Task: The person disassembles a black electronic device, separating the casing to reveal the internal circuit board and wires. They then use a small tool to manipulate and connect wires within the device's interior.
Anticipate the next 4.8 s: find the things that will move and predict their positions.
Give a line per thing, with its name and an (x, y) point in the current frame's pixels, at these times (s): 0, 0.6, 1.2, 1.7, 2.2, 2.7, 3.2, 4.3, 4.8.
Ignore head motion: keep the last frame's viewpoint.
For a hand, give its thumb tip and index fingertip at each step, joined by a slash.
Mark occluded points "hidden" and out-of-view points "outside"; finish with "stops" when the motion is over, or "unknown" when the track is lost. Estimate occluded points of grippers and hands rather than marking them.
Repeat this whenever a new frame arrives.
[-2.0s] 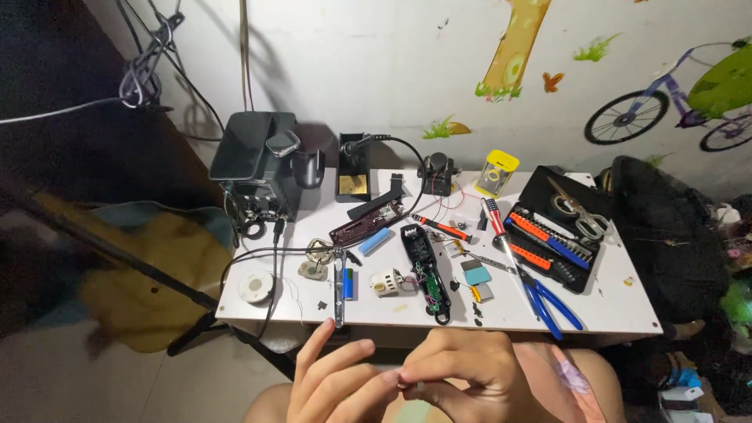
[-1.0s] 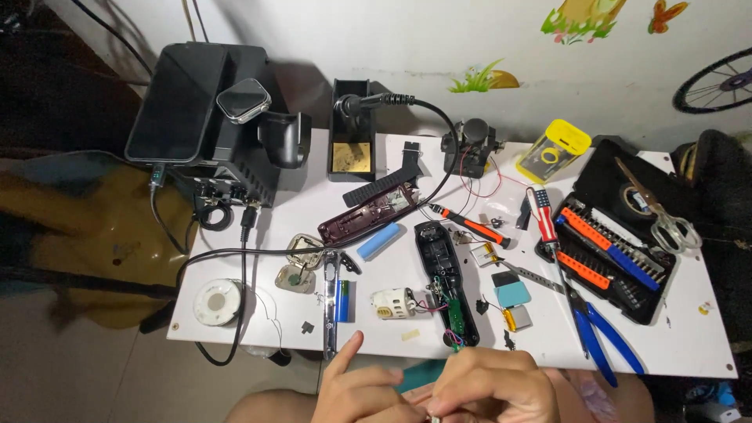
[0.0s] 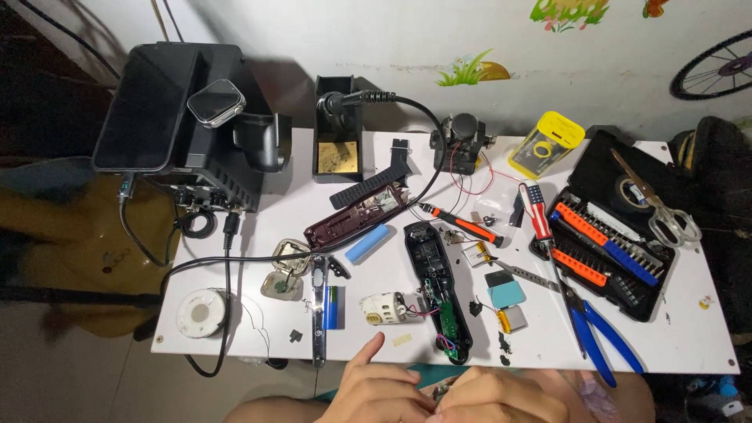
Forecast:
narrow circuit strip with wire lead: hidden hidden hidden hidden (419, 417) (409, 409) (405, 408) hidden (355, 281)
left hand: (409, 405)/(425, 401) (406, 398)/(423, 399) (411, 406)/(426, 406) (405, 404)/(418, 417) (408, 396)/(400, 412) (391, 390)/(399, 403) (393, 380)/(398, 392) (380, 285)/(389, 275) (403, 326)/(403, 307)
right hand: (439, 406)/(429, 414) (443, 402)/(427, 412) (445, 411)/(427, 422) (438, 409)/(420, 408) (420, 402)/(413, 399) (419, 391)/(412, 384) (418, 395)/(408, 381) (451, 381)/(448, 296) (455, 335)/(436, 303)

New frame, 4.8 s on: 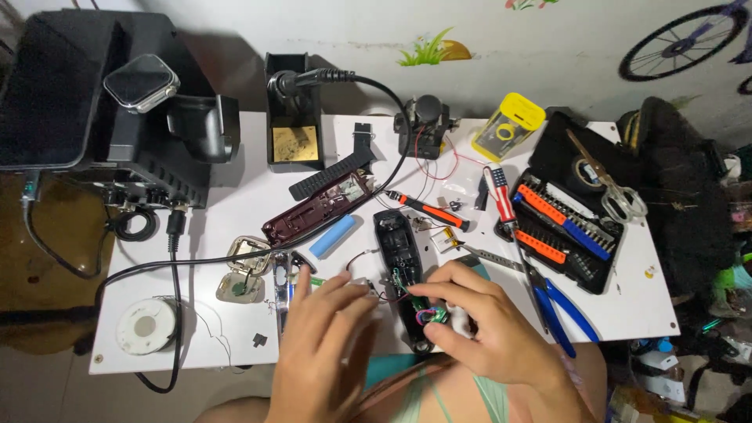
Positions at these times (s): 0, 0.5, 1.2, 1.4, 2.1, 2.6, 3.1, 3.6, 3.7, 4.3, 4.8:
black device casing: (405, 276) (404, 274) (410, 282) (413, 285) (413, 285) (413, 285) (412, 272) (417, 258) stops
green circuit board with purple wires: (430, 311) (427, 302) (427, 312) (425, 317) (423, 310) (436, 311) (447, 289) (447, 258) (445, 250) (432, 251) (435, 260)
white motor: (358, 292) (358, 292) (358, 292) (358, 292) (358, 292) (358, 292) (358, 292) (367, 255) stops
narrow circuit strip with wire lead: (321, 282) (310, 270) (310, 270) (310, 270) (310, 270) hidden hidden hidden hidden hidden hidden
left hand: (374, 321)/(374, 302) (426, 336)/(398, 304) (422, 345)/(397, 293) (411, 351)/(381, 290) (311, 285)/(311, 266) (363, 242)/(360, 234) (353, 252)/(363, 243) (352, 251)/(366, 254) (379, 280)/(390, 268) (406, 262)/(423, 258) (414, 259)/(425, 253)
right hand: (428, 325)/(407, 293) (441, 298)/(424, 286) (439, 309)/(419, 303) (438, 318)/(419, 304) (435, 323)/(424, 307) (440, 328)/(431, 297) (448, 298)/(436, 279) (453, 273)/(439, 239) (450, 264)/(436, 234) (444, 246)/(433, 224) (447, 244)/(433, 224)

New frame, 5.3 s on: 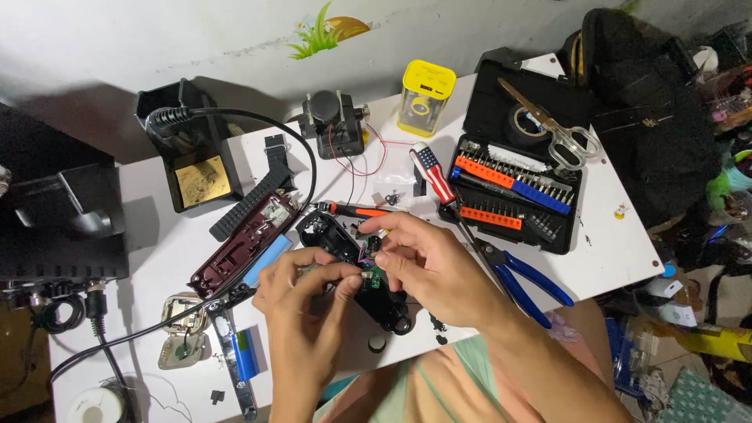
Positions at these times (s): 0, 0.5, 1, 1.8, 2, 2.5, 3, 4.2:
small silver battery with yellow tape: hidden hidden hidden hidden (435, 312) (435, 312) (452, 310) hidden
left hand: (355, 276)/(360, 274) (358, 275)/(360, 275) (364, 277)/(362, 276) (342, 292)/(342, 287) (347, 325)/(340, 319) (346, 336)/(341, 328) (355, 359)/(365, 341) (344, 350)/(357, 336)
right hand: (377, 257)/(359, 234) (379, 256)/(360, 232) (379, 256)/(361, 234) (378, 259)/(360, 238) (377, 264)/(363, 238) (427, 300)/(428, 263) (470, 306)/(461, 306) (380, 342)/(356, 316)

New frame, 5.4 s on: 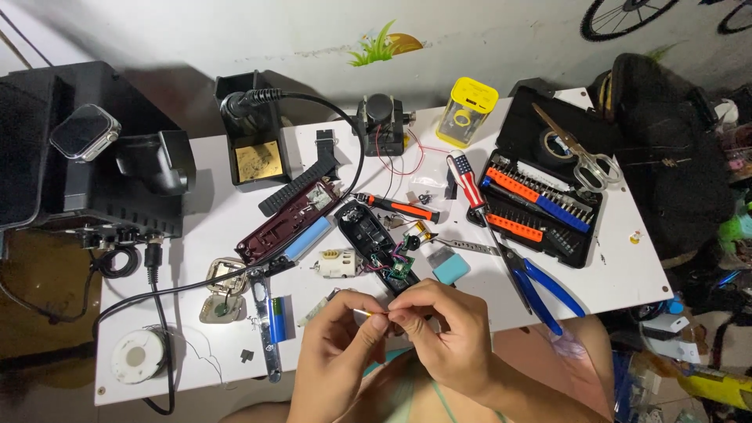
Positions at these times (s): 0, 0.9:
right hand: (397, 309)/(394, 308) (419, 299)/(406, 295)

